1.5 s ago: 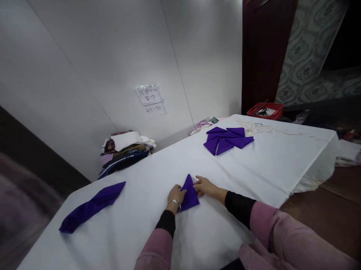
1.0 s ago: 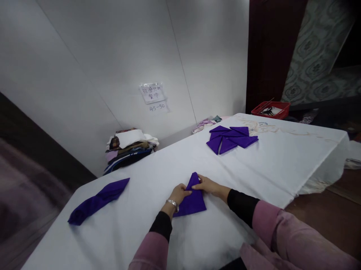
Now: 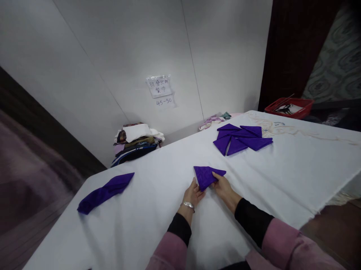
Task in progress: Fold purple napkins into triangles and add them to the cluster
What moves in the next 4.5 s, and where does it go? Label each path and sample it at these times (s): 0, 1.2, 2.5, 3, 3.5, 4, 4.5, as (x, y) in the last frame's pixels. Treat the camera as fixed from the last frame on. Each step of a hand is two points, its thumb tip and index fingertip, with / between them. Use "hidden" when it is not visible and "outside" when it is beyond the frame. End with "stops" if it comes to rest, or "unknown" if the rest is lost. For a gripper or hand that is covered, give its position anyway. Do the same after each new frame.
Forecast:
purple cloth napkin: (206, 176) (201, 163) (209, 136) stops
left hand: (195, 178)/(201, 182) (191, 163)/(190, 163) (195, 183)/(194, 176) (195, 183)/(194, 176) (194, 185)/(194, 177) (194, 184)/(194, 177) (195, 181)/(195, 175)
right hand: (212, 172)/(213, 171) (204, 168)/(200, 161) (205, 138)/(207, 137) (203, 142)/(204, 138) (204, 142)/(201, 139) (203, 142)/(201, 138) (204, 152)/(205, 144)

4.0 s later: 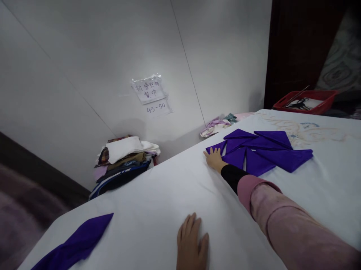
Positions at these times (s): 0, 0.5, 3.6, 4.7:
purple cloth napkin: (87, 235) (87, 235) (209, 245) outside
left hand: (201, 235)/(200, 219) (203, 231)/(201, 217) outside/(197, 254) unknown
right hand: (208, 158)/(205, 151) (210, 174)/(211, 162) (224, 244)/(217, 229) outside

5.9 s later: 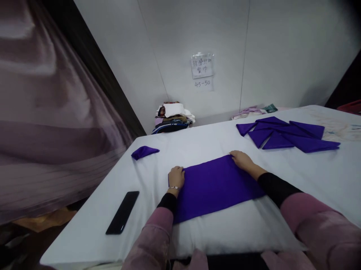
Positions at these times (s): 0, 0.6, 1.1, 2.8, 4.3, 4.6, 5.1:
purple cloth napkin: (214, 186) (207, 188) (208, 184) (219, 196) (214, 171) (218, 171) (221, 171)
left hand: (183, 172)/(185, 169) (182, 167)/(183, 168) (179, 182)/(179, 176) (157, 222)/(157, 221) (179, 155)/(178, 154) stops
right hand: (234, 158)/(229, 156) (229, 161)/(220, 153) (252, 168)/(252, 169) unknown

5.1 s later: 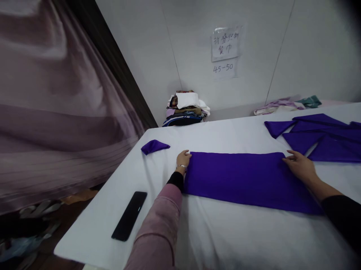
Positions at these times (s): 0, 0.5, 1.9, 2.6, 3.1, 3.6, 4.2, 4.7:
left hand: (191, 155)/(189, 150) (193, 154)/(191, 154) (212, 179)/(210, 167) (218, 186)/(214, 172) (210, 179)/(204, 167) (196, 179)/(191, 168) (203, 183)/(199, 173) (189, 156)/(189, 156)
right hand: (283, 159)/(286, 152) (282, 157)/(284, 151) (234, 185)/(234, 168) (290, 202)/(293, 184) (289, 201)/(292, 185) (282, 199)/(278, 185) (296, 202)/(287, 190) (302, 208)/(292, 196)

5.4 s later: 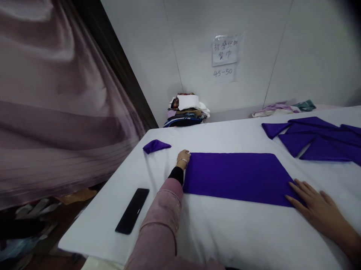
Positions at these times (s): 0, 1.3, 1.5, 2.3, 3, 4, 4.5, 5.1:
purple cloth napkin: (235, 176) (227, 173) (227, 174) (227, 172) (227, 172) (235, 176) stops
left hand: (189, 154)/(189, 152) (191, 152)/(189, 150) (191, 152)/(189, 150) (190, 151)/(188, 149) (190, 152)/(188, 150) (225, 179)/(215, 167) (212, 179)/(204, 169) (208, 175)/(201, 165)
right hand: (291, 201)/(285, 189) (275, 180)/(274, 169) (270, 179)/(270, 167) (221, 171)/(222, 160) (231, 163)/(232, 154) (280, 186)/(277, 177) (282, 185)/(285, 173) (251, 181)/(253, 167)

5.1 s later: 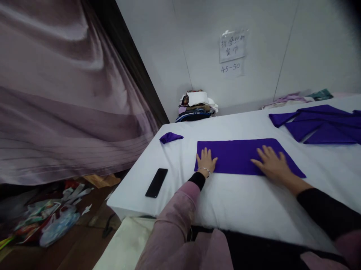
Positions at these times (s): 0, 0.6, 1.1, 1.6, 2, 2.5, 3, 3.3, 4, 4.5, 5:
purple cloth napkin: (241, 157) (241, 157) (241, 157) (241, 157) (241, 157) (241, 157) (238, 154) (245, 162) (245, 163) (245, 163) (252, 164)
left hand: (217, 158)/(210, 150) (227, 155)/(218, 150) (214, 145)/(205, 142) (216, 148)/(209, 142) (216, 149)/(210, 143) (216, 148)/(209, 142) (197, 169)/(205, 164) (202, 176)/(209, 175) (235, 188)/(230, 171) (216, 184)/(220, 173) (204, 182)/(211, 176)
right hand: (254, 161)/(257, 151) (284, 169)/(275, 165) (284, 169)/(274, 165) (266, 158)/(269, 150) (222, 151)/(223, 144) (247, 158)/(248, 147) (293, 170)/(277, 163) (315, 184)/(293, 174) (258, 196)/(256, 176) (303, 201)/(301, 181) (235, 194)/(230, 177)

